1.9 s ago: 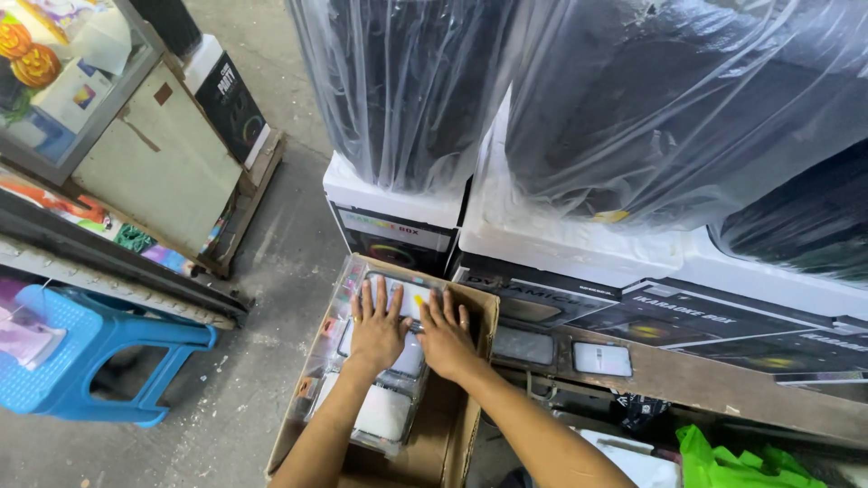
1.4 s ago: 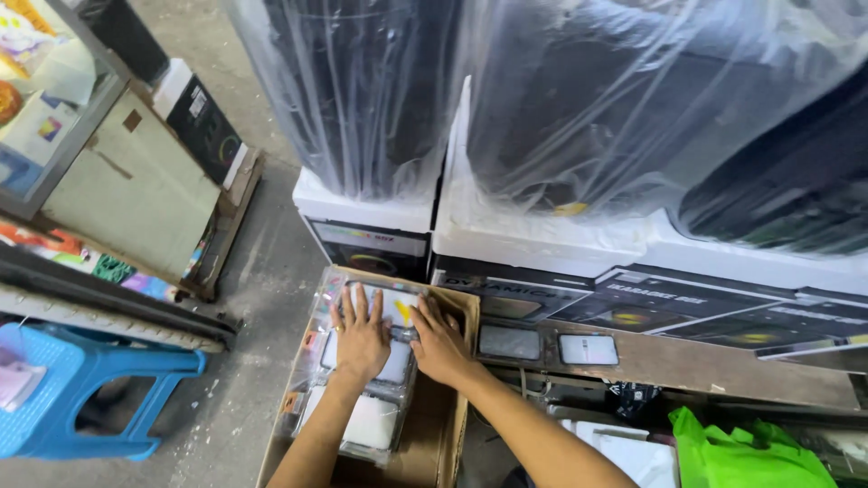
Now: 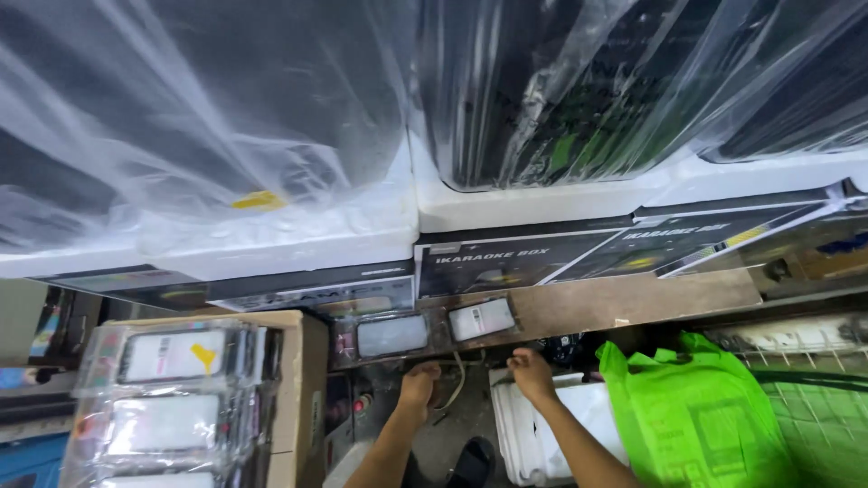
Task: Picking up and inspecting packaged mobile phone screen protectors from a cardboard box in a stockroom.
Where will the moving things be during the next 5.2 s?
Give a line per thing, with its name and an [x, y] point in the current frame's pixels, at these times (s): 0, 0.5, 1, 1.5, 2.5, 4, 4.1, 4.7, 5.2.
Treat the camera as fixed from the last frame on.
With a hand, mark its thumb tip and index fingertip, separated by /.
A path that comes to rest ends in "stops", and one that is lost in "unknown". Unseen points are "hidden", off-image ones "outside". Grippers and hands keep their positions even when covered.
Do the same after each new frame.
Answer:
dark-edged screen protector with barcode packaging: [480, 320] [477, 319] [487, 329] [500, 345] [459, 347] [429, 374] [421, 374] [296, 435] [178, 483]
left hand: [436, 368]/[441, 360] [434, 338]/[446, 337] [441, 340]/[451, 341] [509, 377]/[509, 368] [457, 430]/[441, 375] [402, 393]/[399, 377] [389, 394]/[384, 370] [225, 449]/[224, 440] outside
right hand: [507, 358]/[516, 350] [497, 327]/[514, 313] [512, 333]/[513, 335] [523, 382]/[524, 365] [471, 408]/[473, 365] [473, 411]/[466, 389] [463, 408]/[460, 388] [344, 431]/[336, 423] [223, 466]/[233, 448]

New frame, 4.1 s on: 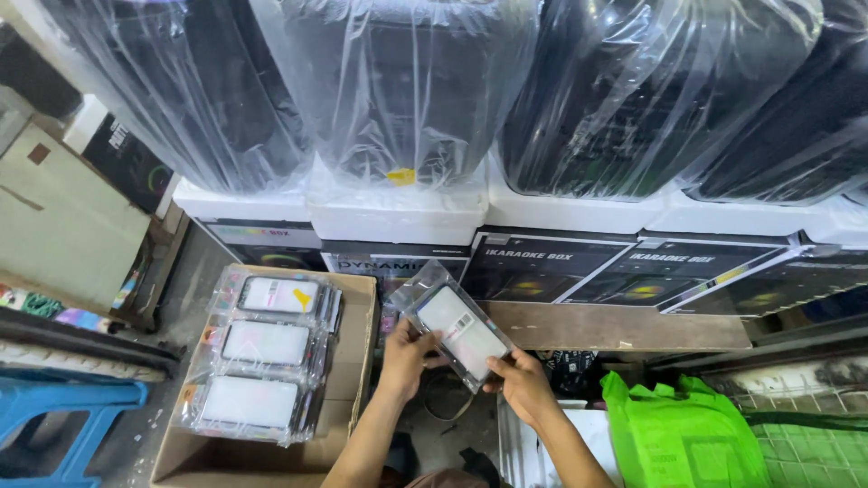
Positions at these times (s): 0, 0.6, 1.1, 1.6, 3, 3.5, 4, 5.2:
dark-edged screen protector with barcode packaging: [460, 329] [349, 372] [243, 403] [234, 394] [241, 399] stops
packaged screen protector with pink tab: [416, 326] [416, 326] [416, 326] [416, 326] [416, 326] [416, 326] [416, 326] [433, 335]
left hand: [439, 334]/[435, 318] [300, 370]/[298, 364] [180, 406]/[176, 387] [204, 402]/[190, 370] [263, 378]/[242, 347] [372, 322]/[362, 303] [423, 339]/[416, 336] [415, 336]/[417, 341]
right hand: [491, 356]/[488, 346] [394, 367]/[386, 364] [288, 391]/[294, 381] [274, 390]/[280, 372] [274, 406]/[275, 363] [383, 342]/[387, 320] [460, 351]/[459, 345] [459, 343]/[461, 344]

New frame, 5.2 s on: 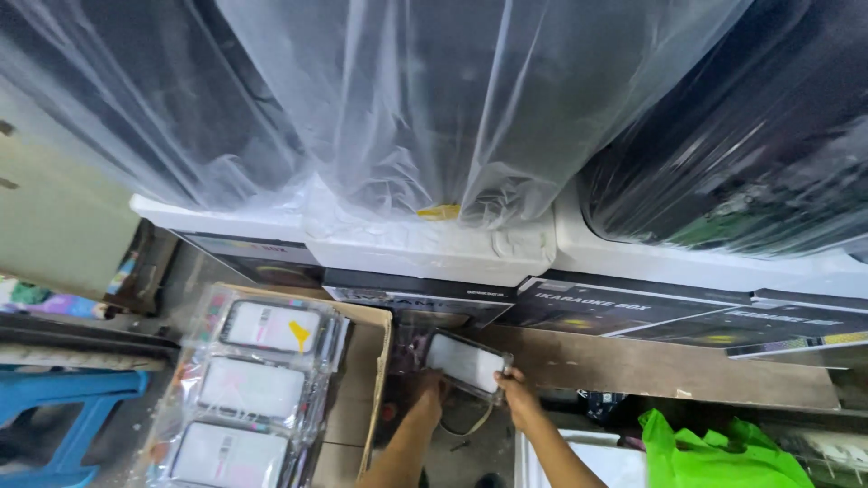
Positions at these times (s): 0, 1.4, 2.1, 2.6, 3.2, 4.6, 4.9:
packaged screen protector with pink tab: [464, 362] [548, 379] [552, 395] [547, 407] [544, 419] [411, 412] [305, 394]
left hand: [444, 363]/[445, 368] [530, 450]/[540, 398] [539, 467]/[549, 422] [540, 481]/[534, 424] [524, 467]/[538, 438] [349, 404]/[348, 396] [248, 386]/[249, 381]
right hand: [493, 373]/[494, 373] [576, 437]/[560, 405] [577, 452]/[560, 419] [576, 466]/[555, 431] [567, 464]/[548, 436] [481, 415]/[475, 400] [377, 390]/[374, 385]

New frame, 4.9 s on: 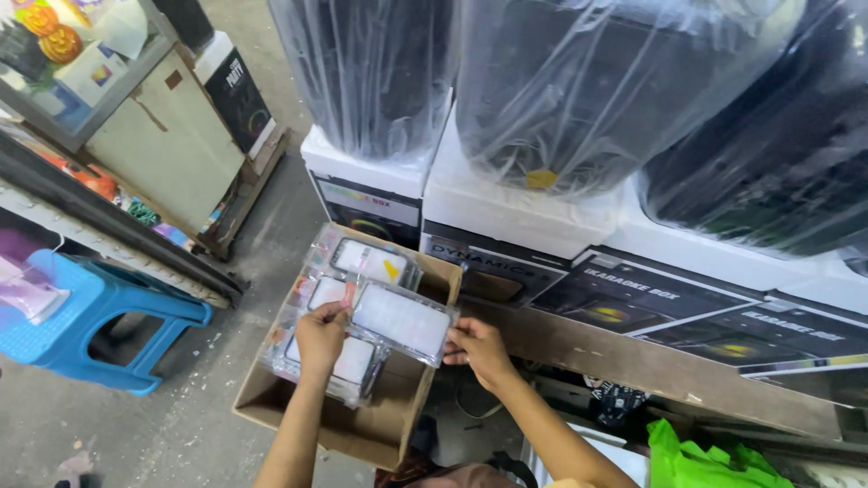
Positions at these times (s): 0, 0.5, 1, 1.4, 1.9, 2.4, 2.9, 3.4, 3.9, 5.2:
dark-edged screen protector with barcode packaging: [338, 358] [338, 358] [338, 358] [338, 358] [338, 358] [338, 358] [338, 358] [338, 358] [328, 353] [389, 335]
packaged screen protector with pink tab: [399, 320] [343, 298] [345, 296] [342, 307] stops
left hand: [349, 309]/[348, 306] [293, 290]/[292, 283] [321, 292]/[310, 264] [359, 300]/[348, 269] [364, 275]/[350, 251] [357, 281]/[344, 252] [358, 308]/[345, 276] [351, 323]/[329, 291] [317, 387]/[312, 356] [399, 366]/[392, 329]
right hand: [450, 331]/[446, 328] [389, 306]/[392, 302] [384, 316]/[387, 294] [366, 341]/[368, 302] [367, 318]/[382, 277] [360, 325]/[376, 281] [355, 362]/[364, 312] [359, 367]/[362, 327] [366, 375]/[377, 362] [444, 357]/[448, 340]

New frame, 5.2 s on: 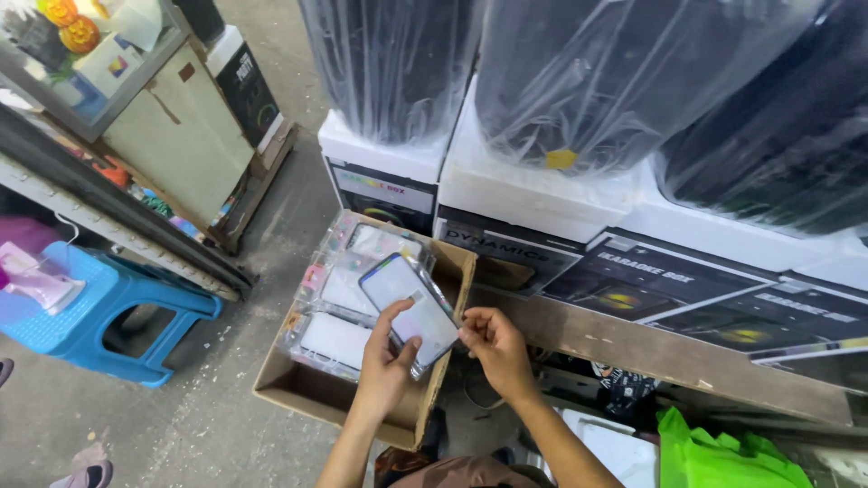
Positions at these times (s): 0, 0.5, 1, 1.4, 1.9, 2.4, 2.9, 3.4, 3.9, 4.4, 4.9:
dark-edged screen protector with barcode packaging: [408, 309] [472, 311] [472, 315] [483, 296] [496, 291] [476, 295] [482, 316] [477, 379] [514, 317] [480, 326] [521, 349]
clear plastic sleeve: hidden hidden hidden hidden hidden hidden [420, 280] [438, 321] [434, 320] [478, 319] [517, 339]
left hand: [420, 339]/[413, 302] [469, 338]/[463, 299] [468, 340]/[460, 302] [473, 324]/[465, 284] [494, 322]/[485, 284] [496, 334]/[457, 280] [408, 292]/[387, 256] [410, 307]/[401, 281] [403, 312]/[401, 278] [467, 320]/[460, 282] [512, 345]/[506, 301]
right hand: [463, 331]/[466, 316] [516, 336]/[520, 334] [521, 347]/[526, 346] [548, 356]/[551, 353] [520, 335]/[528, 327] [526, 326]/[515, 318] [544, 341]/[537, 339] [518, 390]/[515, 387] [548, 345]/[544, 336] [508, 351]/[509, 344] [537, 369]/[535, 354]

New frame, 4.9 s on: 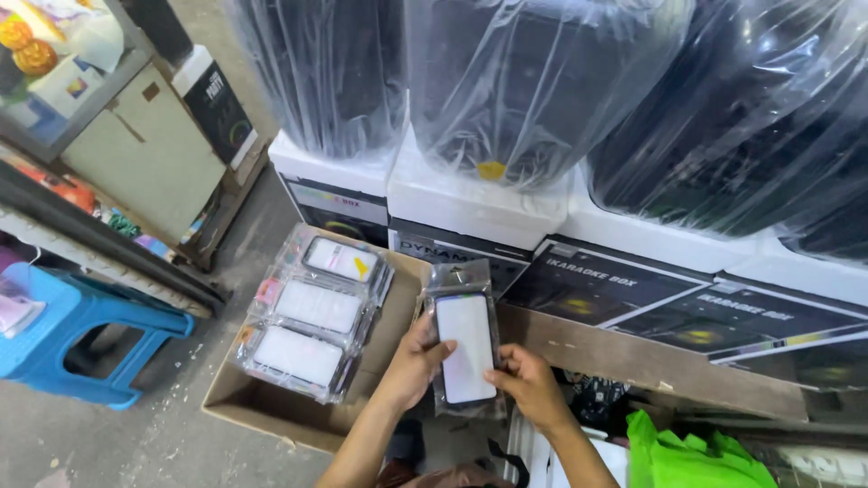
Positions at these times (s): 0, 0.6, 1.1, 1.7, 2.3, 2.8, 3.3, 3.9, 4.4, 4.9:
dark-edged screen protector with barcode packaging: [465, 348] [532, 334] [530, 307] [514, 321] stops
packaged screen protector with pink tab: [316, 306] [316, 306] [316, 306] [316, 306] [316, 306] [316, 306] [324, 298] [354, 288] [435, 251] [485, 211]
clear plastic sleeve: [464, 339] [536, 324] [531, 304] [514, 318] stops
left hand: [455, 345]/[451, 302] [517, 348]/[514, 343] [516, 317]/[510, 314] [495, 331]/[494, 330] [505, 334]/[508, 333] [387, 329]/[388, 322] [303, 311]/[288, 289] [339, 304]/[314, 297] [442, 272]/[439, 251] [495, 228]/[491, 203]
right hand: [486, 367]/[485, 353] [541, 355]/[547, 347] [539, 321]/[546, 314] [525, 333]/[533, 329] [526, 353]/[532, 348] [447, 338]/[448, 333] [359, 328]/[375, 307] [384, 308]/[384, 303] [485, 296]/[497, 285] [589, 307]/[602, 303]

